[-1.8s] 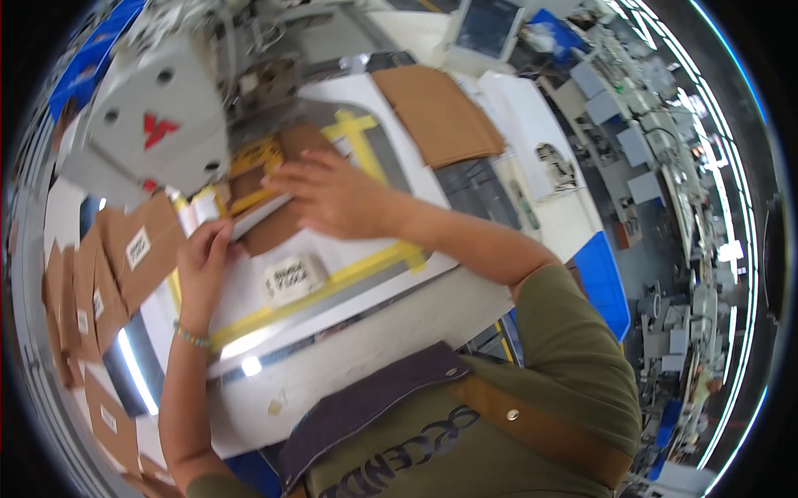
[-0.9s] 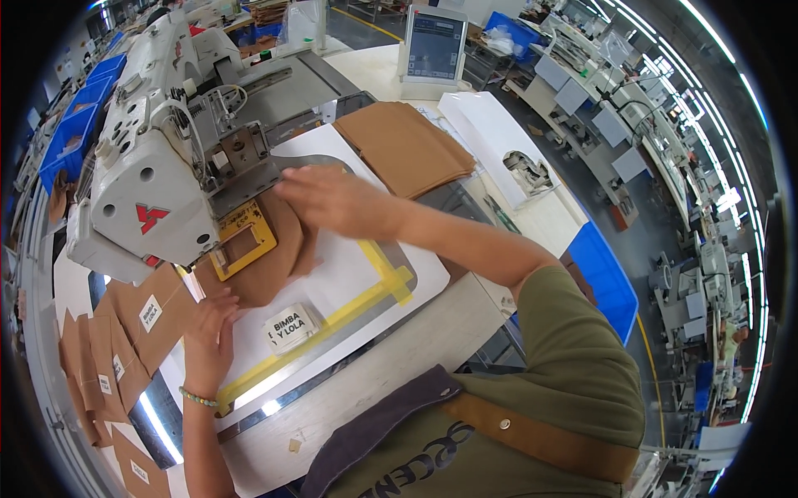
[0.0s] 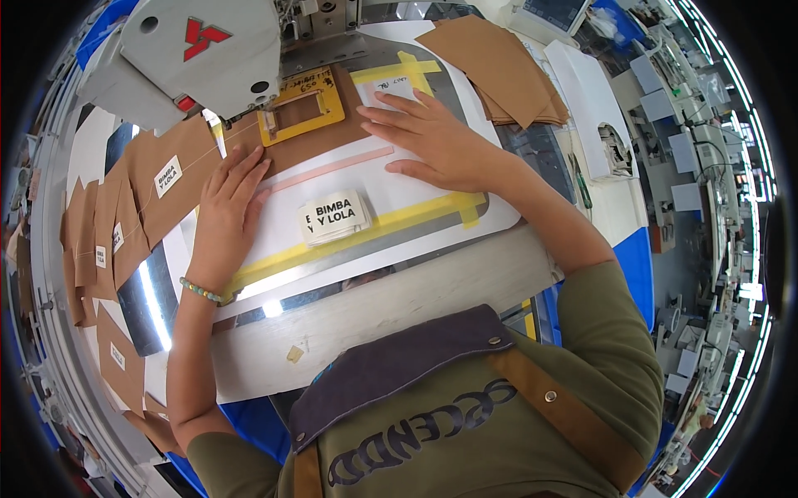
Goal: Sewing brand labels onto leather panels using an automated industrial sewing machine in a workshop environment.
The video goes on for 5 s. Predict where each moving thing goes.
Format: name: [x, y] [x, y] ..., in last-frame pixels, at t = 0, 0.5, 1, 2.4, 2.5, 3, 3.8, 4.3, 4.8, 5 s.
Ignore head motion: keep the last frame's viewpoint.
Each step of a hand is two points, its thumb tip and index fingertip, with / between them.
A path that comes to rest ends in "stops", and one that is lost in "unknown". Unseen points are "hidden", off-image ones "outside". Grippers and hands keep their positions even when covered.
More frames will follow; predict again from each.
brown leather panel: [293, 124] [305, 135] stops
left hand: [255, 192]/[263, 163] [241, 214]/[244, 184] [263, 222]/[261, 185] [263, 224]/[247, 177] [263, 225]/[248, 178] [260, 230]/[254, 177] [248, 224]/[239, 184] stops
right hand: [393, 167]/[368, 126] [392, 173]/[375, 124] [395, 178]/[376, 131] [390, 183]/[367, 138] unknown

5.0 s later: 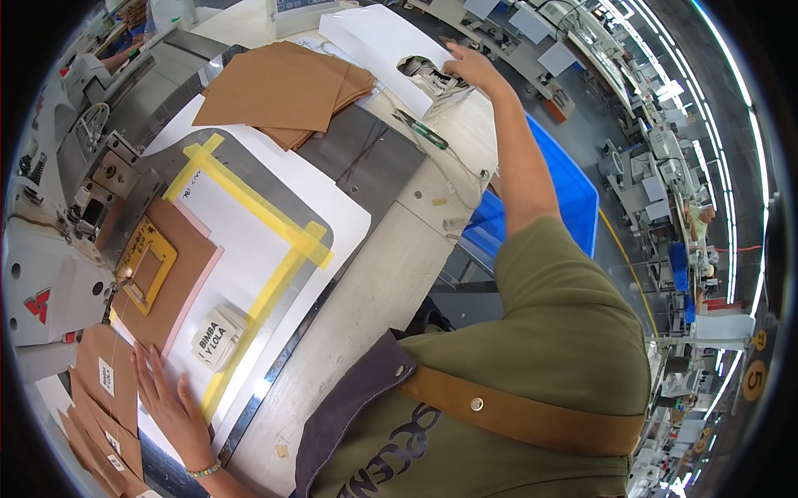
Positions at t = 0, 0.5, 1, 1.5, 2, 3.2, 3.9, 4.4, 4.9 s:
white cardboard label box: [393, 56] [418, 34] [432, 35] [443, 30] [425, 47] [369, 65] stops
white BIMBA Y LOLA label: [213, 340] [213, 340] [213, 340] [213, 340] [213, 340] [213, 335] [148, 274] [148, 267] [149, 267]
right hand: [446, 57]/[445, 44] [476, 45]/[482, 33] [486, 53]/[493, 46] [497, 39]/[502, 33] [480, 61]/[485, 57] [235, 342]/[210, 324] [164, 268]/[151, 259] [190, 267]/[171, 245] [182, 267]/[167, 248]

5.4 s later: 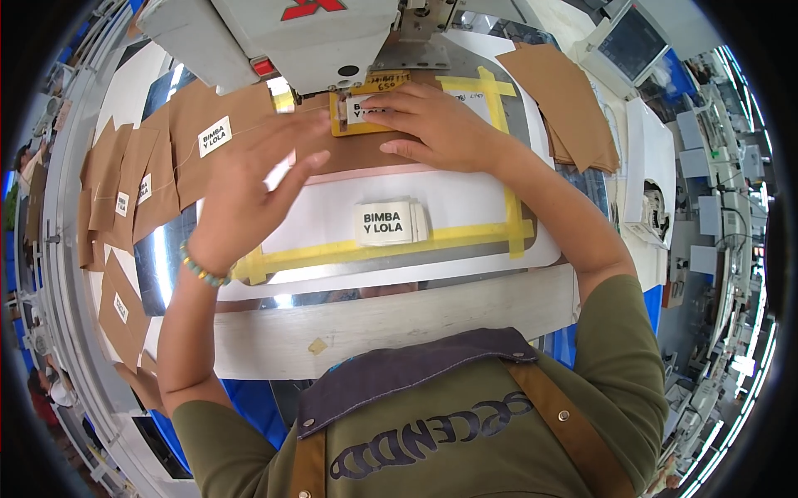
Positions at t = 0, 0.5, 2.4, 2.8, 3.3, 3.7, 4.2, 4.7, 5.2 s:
brown leather panel: [368, 137] [368, 137] [368, 137] [368, 137] [368, 137] [368, 137] [368, 137] [378, 115] [295, 121]
white BIMBA Y LOLA label: [367, 110] [367, 110] [336, 117] [336, 117] [336, 117] [336, 117] [336, 117] [336, 117] [251, 149]
right hand: [385, 149]/[370, 117] [381, 143]/[365, 116] [514, 80]/[504, 74] [500, 87]/[492, 82] [499, 85]/[493, 80] [499, 88]/[491, 83] [459, 138]/[444, 119] [509, 111]/[495, 98] [516, 110]/[505, 101]

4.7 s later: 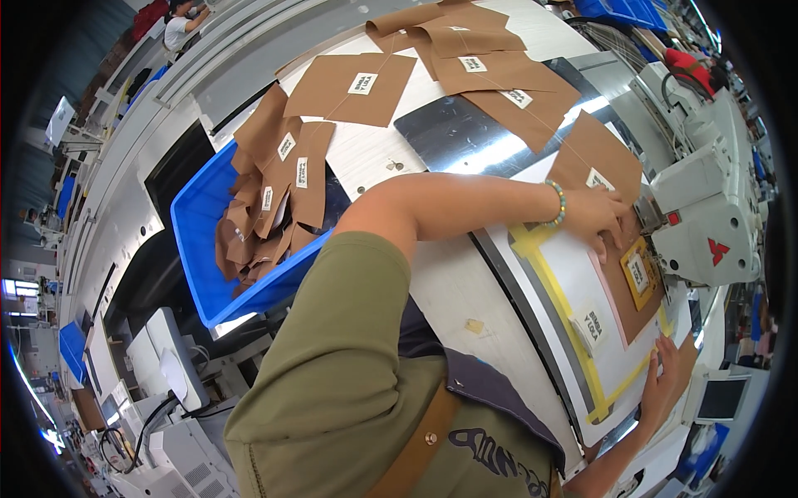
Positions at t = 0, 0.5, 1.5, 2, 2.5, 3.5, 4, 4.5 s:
brown leather panel: [630, 280] [622, 234] [583, 201] [583, 201] [583, 201] [578, 170] [605, 182] [605, 182]
white BIMBA Y LOLA label: [637, 273] [612, 217] [574, 194] [574, 194] [574, 194] [569, 155] [589, 167] [589, 167]
brown leather panel with label: [596, 168] [596, 168] [596, 168] [596, 168] [537, 122] [562, 123] stops
brown leather panel with label: [524, 106] [524, 106] [524, 106] [524, 106] [447, 93] [460, 119] stops
bunch of labelled brown panels: [455, 44] [455, 44] [455, 44] [452, 35] [352, 94] [395, 154] stops
left hand: [599, 257]/[616, 246] [577, 207]/[586, 204] [411, 171]/[410, 139] [513, 78]/[522, 59] [405, 81]/[368, 84] [558, 135]/[576, 112] [586, 243]/[614, 246] [589, 286]/[614, 293]
right hand: [655, 356]/[658, 343] [655, 359]/[655, 349] [638, 350]/[644, 335] [635, 351]/[651, 335] [633, 355]/[649, 340] [640, 358]/[652, 343] [650, 395]/[654, 395] [682, 398]/[680, 398]

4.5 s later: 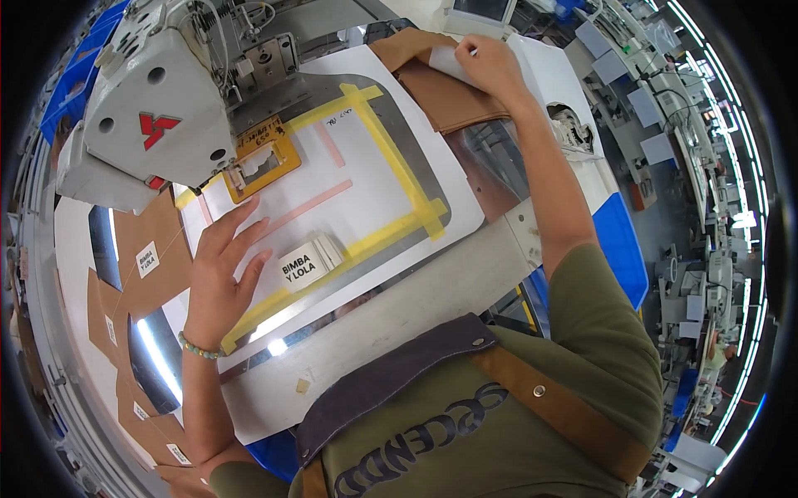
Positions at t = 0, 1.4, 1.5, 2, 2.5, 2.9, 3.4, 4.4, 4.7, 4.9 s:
brown leather panel: [418, 52] [338, 136] [342, 138] [305, 138] [265, 167] [267, 180] [263, 181] [268, 185] stops
left hand: [257, 255]/[264, 221] [280, 238]/[289, 207] [275, 229]/[290, 202] [284, 225]/[294, 204] [233, 261]/[232, 222] [236, 270]/[226, 230] [228, 265]/[222, 224] [231, 273]/[230, 240] [229, 280]/[221, 243] [287, 300]/[263, 239]
right hand: [452, 55]/[455, 54] [378, 188]/[365, 150] [393, 199]/[382, 167] [387, 169]/[381, 167] [350, 203]/[332, 164] [356, 208]/[332, 164] [360, 211]/[333, 169] [358, 212]/[335, 181] [410, 129]/[400, 105] [377, 211]/[353, 177]

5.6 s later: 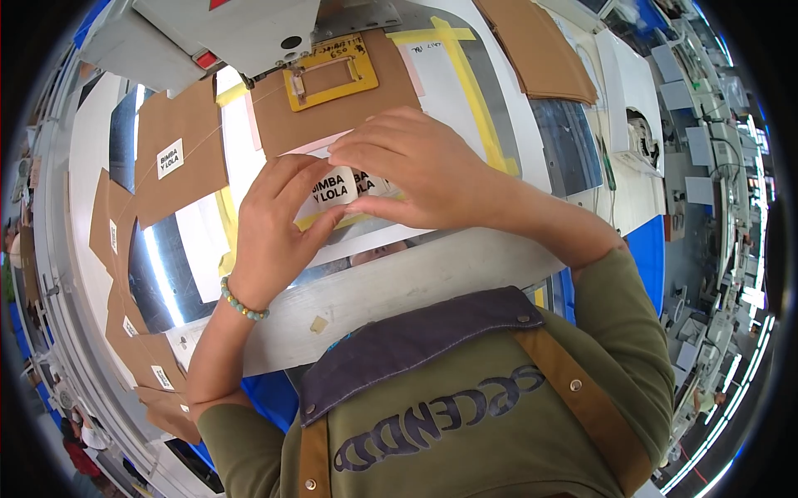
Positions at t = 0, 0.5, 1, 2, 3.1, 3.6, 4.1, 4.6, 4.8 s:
white BIMBA Y LOLA label: [332, 189] [312, 152] [325, 72] [315, 73] [337, 46] stops
left hand: [333, 212]/[329, 161] [331, 169]/[314, 102] [314, 142]/[298, 89] [312, 137]/[306, 93] [292, 136]/[287, 91] [275, 129]/[269, 92] [295, 129]/[293, 85] [302, 117]/[305, 95] [299, 120]/[307, 95]
right hand: [356, 212]/[337, 167] [351, 174]/[344, 154] [363, 83]/[355, 78] [359, 96]/[329, 87] [348, 96]/[322, 90] [345, 84]/[330, 70] [415, 51]/[408, 34] [434, 39]/[427, 27] [433, 42]/[426, 32]

